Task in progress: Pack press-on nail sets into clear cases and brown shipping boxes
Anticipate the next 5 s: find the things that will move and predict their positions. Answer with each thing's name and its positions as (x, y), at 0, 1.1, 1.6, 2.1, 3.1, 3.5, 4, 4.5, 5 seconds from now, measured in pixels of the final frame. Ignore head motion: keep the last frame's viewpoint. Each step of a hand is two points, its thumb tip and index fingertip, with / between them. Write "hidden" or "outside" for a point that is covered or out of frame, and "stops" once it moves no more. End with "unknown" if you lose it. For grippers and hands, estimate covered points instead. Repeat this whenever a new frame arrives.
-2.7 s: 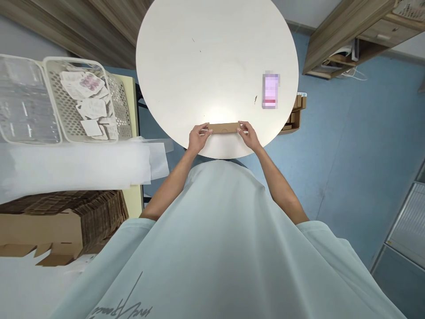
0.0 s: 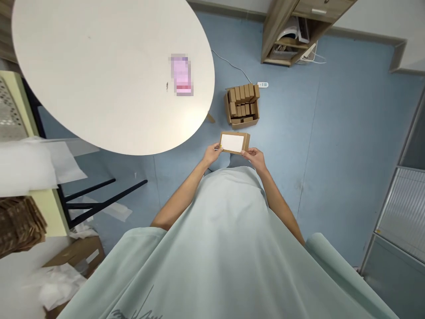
small brown cardboard box with white label: (234, 143) (239, 107) (234, 109) (238, 104) (238, 104) hidden hidden hidden hidden
left hand: (225, 148)/(225, 145) (240, 114)/(240, 113) (233, 112)/(234, 112) (233, 110)/(235, 111) (212, 123)/(215, 124) (156, 169)/(166, 160) (91, 188)/(109, 176) outside/(24, 161) outside
right hand: (240, 150)/(246, 151) (238, 115)/(241, 115) (232, 116)/(236, 115) (239, 114)/(242, 114) (234, 112)/(236, 114) (181, 151)/(189, 147) (112, 164)/(129, 158) (35, 145)/(63, 144) outside/(24, 125)

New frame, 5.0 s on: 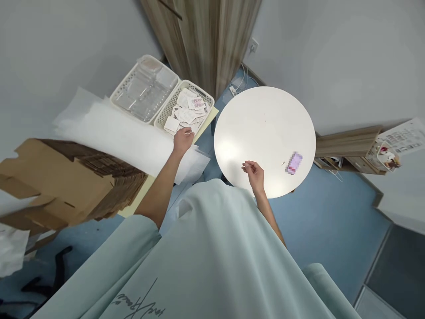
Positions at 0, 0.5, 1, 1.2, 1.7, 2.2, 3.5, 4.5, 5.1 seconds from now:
white card of pink press-on nails: hidden hidden (204, 131) (240, 157) (281, 181) (273, 178) (262, 177) (265, 184) (262, 170)
left hand: (193, 133)/(193, 129) (197, 121)/(188, 106) (209, 138)/(200, 116) (234, 163)/(233, 141) (269, 191)/(271, 162) (258, 183)/(266, 165) (253, 183)/(261, 164) (257, 181)/(259, 165) (256, 172)/(251, 155)
right hand: (245, 162)/(244, 163) (237, 169)/(237, 172) (232, 158)/(231, 159) (246, 159)/(239, 164) (278, 180)/(267, 183) (272, 178)/(264, 179) (263, 177)/(257, 178) (263, 180)/(253, 180) (254, 176)/(253, 176)

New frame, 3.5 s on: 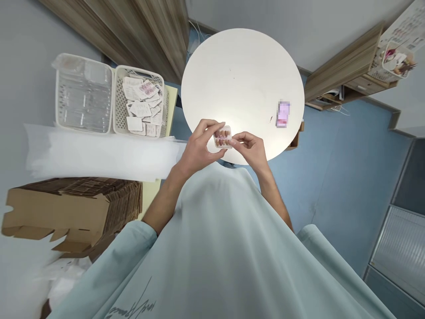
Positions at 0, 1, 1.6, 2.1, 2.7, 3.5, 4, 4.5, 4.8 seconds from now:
white card of pink press-on nails: (222, 137) (226, 143) (220, 130) (223, 132) (228, 137) (229, 131) (223, 143) (207, 138) (205, 134)
left hand: (228, 150)/(228, 125) (221, 144)/(228, 127) (222, 135)/(216, 119) (219, 132)/(214, 128) (223, 138)/(220, 135) (234, 143)/(221, 136) (220, 145)/(211, 135) (198, 138)/(198, 131) (194, 137)/(197, 128)
right hand: (228, 138)/(230, 142) (230, 142)/(227, 146) (224, 141)/(226, 142) (232, 135)/(233, 138) (237, 132)/(237, 134) (239, 138)/(240, 140) (227, 141)/(231, 142) (208, 138)/(211, 137) (208, 136)/(212, 133)

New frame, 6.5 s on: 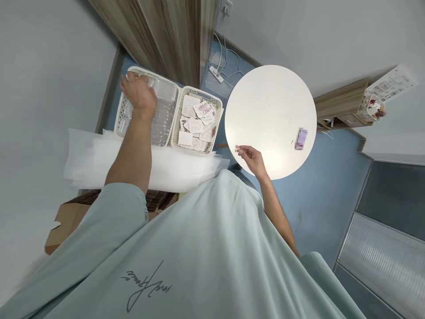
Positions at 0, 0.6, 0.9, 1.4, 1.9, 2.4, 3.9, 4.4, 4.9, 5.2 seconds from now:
white card of pink press-on nails: (238, 150) (238, 150) (238, 150) (238, 150) (238, 150) hidden (244, 151) (288, 161) (287, 171) (286, 172)
clear hinged plastic case: (135, 78) (228, 133) (262, 156) (288, 166) (291, 173) (280, 165) (233, 167) (267, 162) (279, 162) (281, 162)
left hand: (155, 93)/(150, 80) (236, 140)/(223, 120) (271, 167)/(259, 144) (298, 178)/(287, 158) (299, 182)/(288, 167) (278, 154)/(272, 154) (232, 164)/(229, 161) (268, 163)/(265, 159) (279, 160)/(276, 159) (282, 160)/(278, 158)
right hand: (238, 150)/(237, 148) (246, 147)/(240, 135) (269, 163)/(258, 142) (294, 173)/(281, 154) (299, 178)/(284, 160) (292, 179)/(285, 168) (243, 150)/(244, 149) (287, 161)/(284, 155) (283, 170)/(282, 165) (282, 169)/(280, 164)

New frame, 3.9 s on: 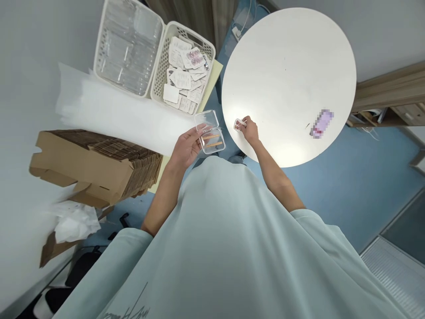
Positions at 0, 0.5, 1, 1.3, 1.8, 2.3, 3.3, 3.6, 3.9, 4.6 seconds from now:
white card of pink press-on nails: (240, 125) (277, 136) (271, 149) (270, 150) (268, 155) (263, 157) (271, 150) (270, 145) (263, 139) (237, 126)
clear hinged plastic case: (210, 133) (254, 136) (272, 138) (274, 138) (273, 144) (269, 151) (272, 148) (270, 145) (263, 139) (237, 126)
left hand: (205, 127)/(206, 125) (253, 135)/(253, 131) (269, 134)/(268, 134) (272, 134)/(271, 133) (269, 141)/(269, 139) (263, 141)/(264, 143) (269, 143)/(265, 131) (265, 149)/(256, 136) (259, 144)/(250, 133) (232, 129)/(230, 125)
right hand: (240, 124)/(242, 122) (279, 137)/(281, 132) (272, 148)/(273, 143) (272, 148)/(271, 141) (294, 127)/(282, 134) (294, 137)/(284, 138) (281, 158)/(273, 160) (278, 153)/(271, 157) (271, 148)/(264, 151) (239, 132)/(240, 134)

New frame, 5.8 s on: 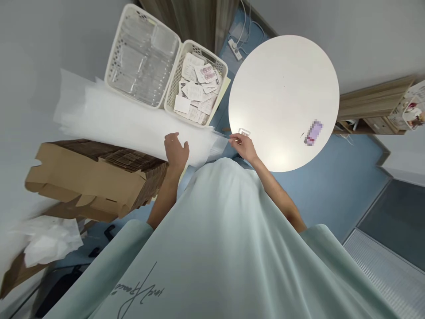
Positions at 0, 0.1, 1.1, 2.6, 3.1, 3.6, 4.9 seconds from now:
white card of pink press-on nails: (244, 133) (244, 133) (244, 133) (244, 133) (244, 133) (245, 135) (257, 144)
clear hinged plastic case: (244, 133) (244, 133) (244, 133) (244, 133) (244, 133) (245, 135) (257, 144)
white foam wrapping sheet: (136, 122) (136, 122) (138, 125) (272, 119) (266, 125) (268, 124) (261, 120)
left hand: (187, 142)/(181, 132) (180, 143)/(170, 132) (185, 152)/(187, 153) (266, 140)/(266, 142) (254, 153)/(259, 144) (242, 139)/(243, 131) (256, 147)/(256, 138)
right hand: (229, 140)/(227, 138) (218, 140)/(216, 138) (200, 139)/(206, 134) (281, 137)/(280, 141) (273, 142)/(274, 144) (273, 152)/(273, 152) (260, 149)/(257, 152)

